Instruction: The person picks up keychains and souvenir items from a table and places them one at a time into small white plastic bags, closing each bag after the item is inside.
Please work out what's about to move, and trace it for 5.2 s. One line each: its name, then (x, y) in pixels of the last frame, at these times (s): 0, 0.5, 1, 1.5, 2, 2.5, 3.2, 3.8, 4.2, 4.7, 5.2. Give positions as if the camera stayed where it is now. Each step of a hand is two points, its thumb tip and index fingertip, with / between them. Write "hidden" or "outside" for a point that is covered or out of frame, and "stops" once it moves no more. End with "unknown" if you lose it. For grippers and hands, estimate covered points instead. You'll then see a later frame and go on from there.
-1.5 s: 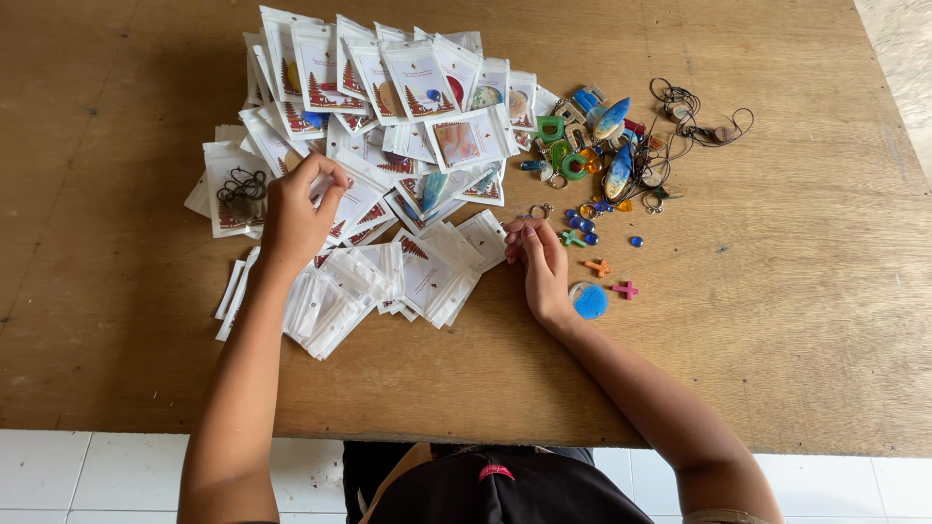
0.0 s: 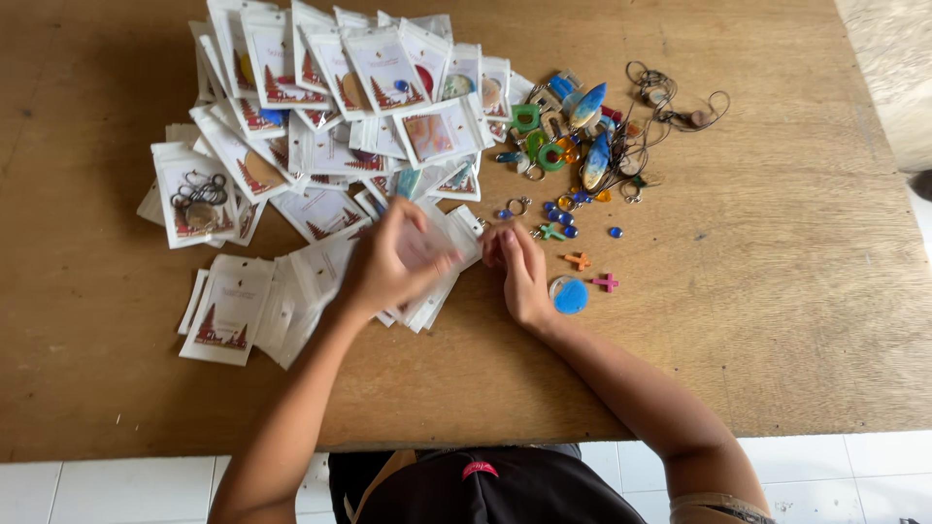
small white zip bag with temple print: (427, 265) (451, 265) (452, 264) (438, 263) (452, 263) (452, 265) (450, 266) (436, 261) stops
left hand: (445, 254)/(414, 233) (468, 293)/(464, 247) (466, 284)/(473, 237) (458, 274)/(453, 247) (465, 279)/(468, 248) (465, 275)/(464, 243) (474, 279)/(464, 237) (462, 264)/(444, 231) (462, 265)/(445, 231) stops
right hand: (508, 232)/(480, 242) (475, 258)/(482, 273) (461, 266)/(478, 274) (480, 254)/(483, 271) (475, 257)/(486, 251) (482, 255)/(464, 255) (482, 258)/(457, 251) (564, 192)/(554, 187) (584, 207)/(577, 190) (579, 215)/(575, 198) (546, 154)/(525, 126)

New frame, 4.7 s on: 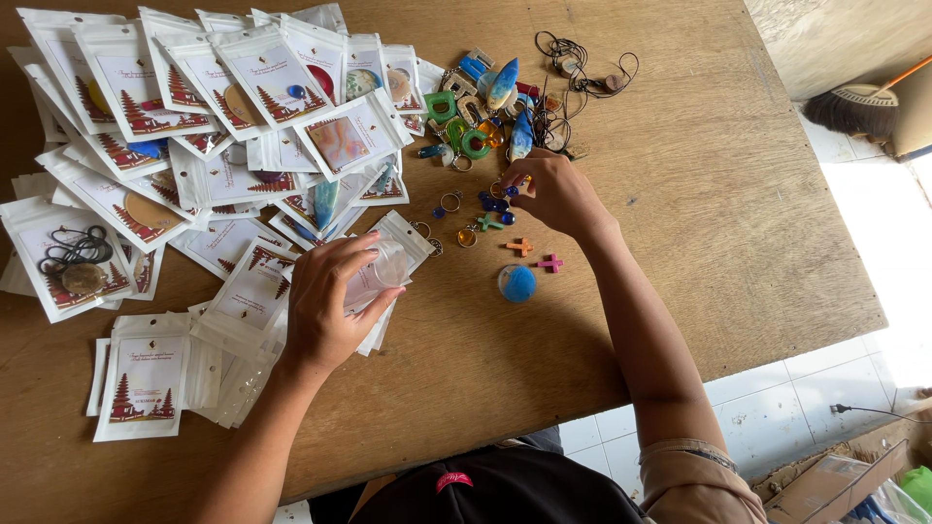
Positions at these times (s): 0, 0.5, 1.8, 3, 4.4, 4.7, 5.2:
small white zip bag with temple print: (374, 278) (372, 279) (369, 280) (358, 282) (354, 284) (355, 285) (371, 293)
olive green letter keychain: (456, 131) (449, 130) (410, 228) (359, 286) (352, 293) (353, 294) (358, 299)
left hand: (403, 282)/(378, 253) (402, 285)/(377, 256) (403, 291)/(366, 251) (400, 290)/(354, 254) (400, 291)/(349, 257) (400, 289)/(347, 258) (410, 301)/(369, 268)
right hand: (514, 201)/(507, 184) (469, 143)/(442, 116) (412, 234)/(405, 209) (389, 270)/(378, 273) (415, 263)/(385, 269) (429, 268)/(389, 276) (435, 288)/(375, 282)

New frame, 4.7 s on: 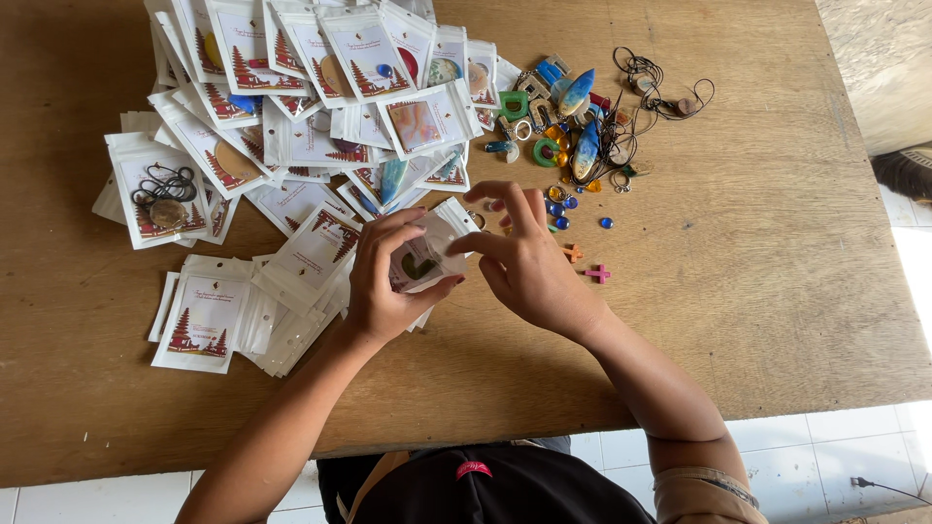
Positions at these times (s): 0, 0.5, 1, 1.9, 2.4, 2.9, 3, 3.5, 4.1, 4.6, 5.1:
small white zip bag with temple print: (422, 258) (433, 269) (421, 258) (424, 258) (451, 253) (445, 264) stops
olive green letter keychain: (417, 266) (418, 273) (412, 264) (409, 272) (461, 272) (459, 283) stops
left hand: (461, 269)/(421, 230) (467, 283)/(439, 243) (458, 270)/(424, 239) (463, 269)/(418, 234) (432, 244)/(406, 205) (429, 242)/(425, 246) (428, 236)/(427, 249) (414, 226)/(422, 244) (417, 224)/(417, 249) (424, 233)/(422, 250) (422, 237)/(419, 253)
right hand: (494, 253)/(456, 254) (493, 275)/(438, 258) (498, 270)/(442, 260) (471, 274)/(436, 251) (455, 224)/(457, 210) (440, 238)/(454, 240) (441, 232)/(456, 240) (467, 209)/(467, 229) (471, 213)/(468, 229) (459, 217)/(458, 230) (448, 230)/(447, 244)

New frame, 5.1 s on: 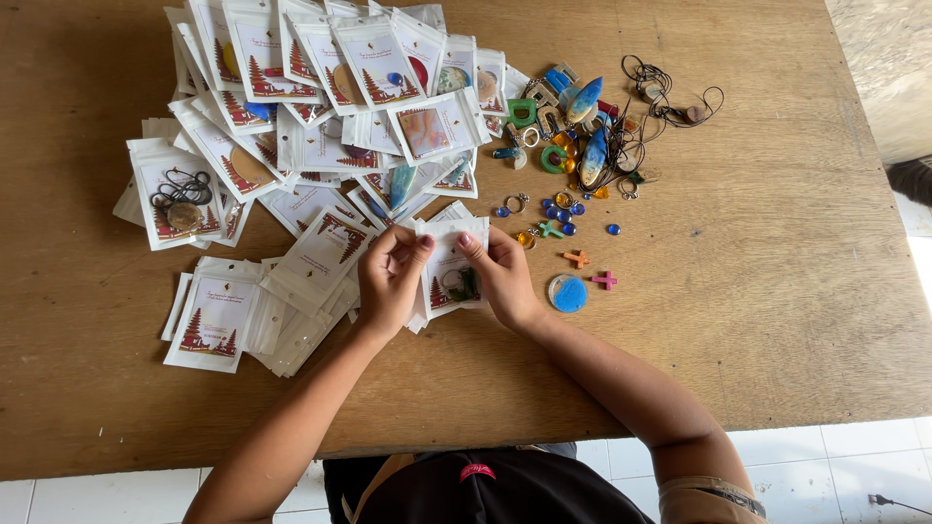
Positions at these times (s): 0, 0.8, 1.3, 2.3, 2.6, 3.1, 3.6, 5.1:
small white zip bag with temple print: (454, 266) (472, 256) (138, 141) (163, 161) (177, 161) stops
olive green letter keychain: (463, 287) (483, 279) (180, 150) (182, 182) (205, 176) stops
small white zip bag with temple print: hidden hidden (402, 273) (403, 276) (403, 265) (433, 243) (426, 245) (425, 259)
left hand: (428, 239)/(425, 255) (459, 272)/(433, 225) (148, 174)/(104, 159) (254, 180)/(208, 136) (330, 188)/(325, 167) (449, 267)/(440, 216) (457, 276)/(433, 209) (451, 272)/(449, 250)
right hand: (453, 233)/(453, 246) (492, 217)/(481, 229) (498, 221)/(475, 224) (411, 335)/(404, 273) (419, 301)/(410, 295) (469, 247)/(455, 242) (469, 263)/(466, 258) (452, 254)/(466, 239)

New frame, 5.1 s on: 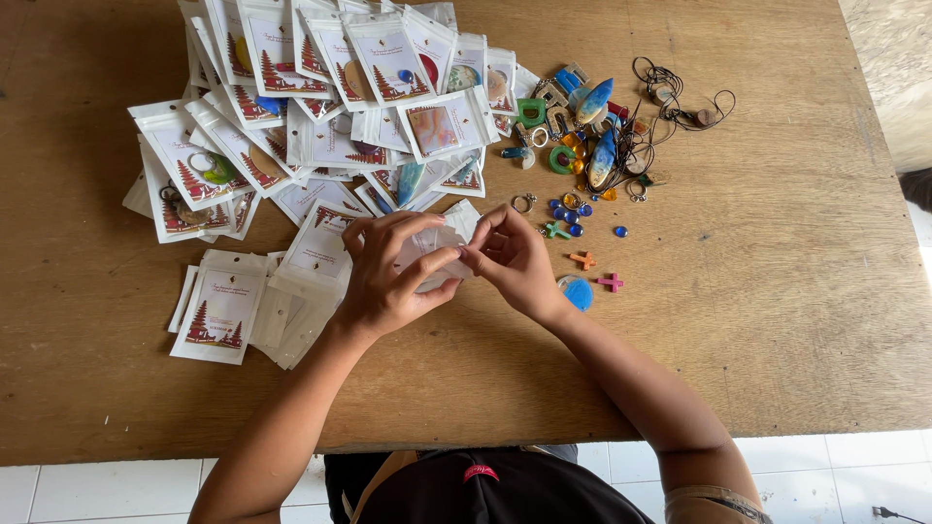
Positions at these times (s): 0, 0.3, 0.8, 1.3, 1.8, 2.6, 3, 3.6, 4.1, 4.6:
small dark red trinket: hidden hidden hidden hidden hidden hidden hidden (558, 168) (494, 225) (470, 246)
blue and cream surfboard pendant: (601, 157) (601, 157) (601, 157) (601, 157) (601, 148) (592, 160) (595, 166) (595, 180) stops
left hand: (458, 271)/(458, 249) (461, 274)/(442, 227) (466, 282)/(446, 231) (474, 274)/(455, 233) (471, 268)/(446, 226) stops
right hand: (459, 254)/(474, 239) (459, 250)/(454, 246) (467, 258)/(439, 264) (472, 250)/(467, 238) (574, 186)/(583, 164) (558, 185)/(559, 170) (560, 182)/(567, 174) (564, 162)/(564, 161) (497, 212)/(489, 215) (478, 247)/(474, 232)

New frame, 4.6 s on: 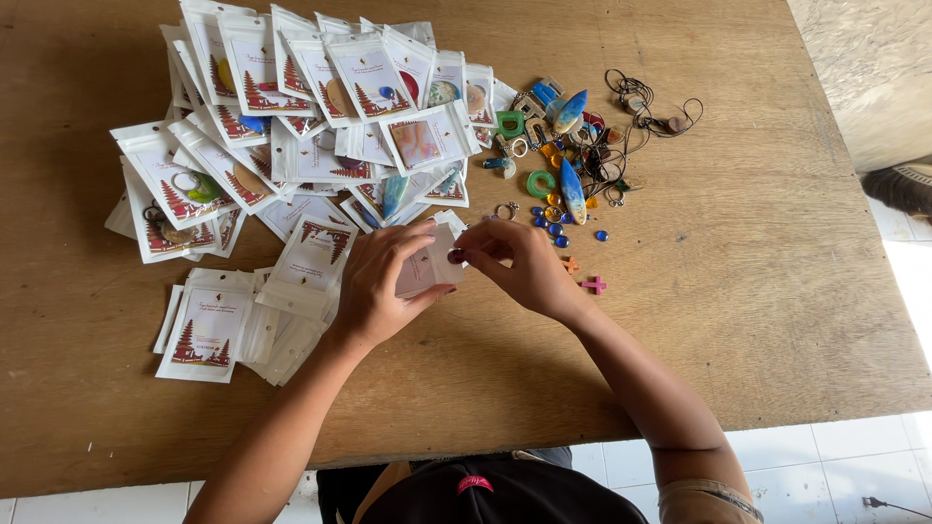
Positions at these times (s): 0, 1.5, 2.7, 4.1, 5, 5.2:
small white zip bag with temple print: (430, 261) (445, 280) (454, 275) (448, 285) (450, 278) (459, 266)
small dark red trinket: (457, 256) hidden (471, 296) (466, 310) (467, 304) (471, 295)
left hand: (453, 285)/(434, 236) (465, 303)/(454, 263) (424, 240)/(410, 226) (425, 250)/(407, 231) (426, 255)/(398, 219) (445, 278)/(415, 215)
right hand: (465, 257)/(460, 242) (428, 317)/(419, 286) (473, 238)/(474, 262) (480, 252)/(458, 274) (477, 250)/(475, 284) (490, 244)/(482, 276)

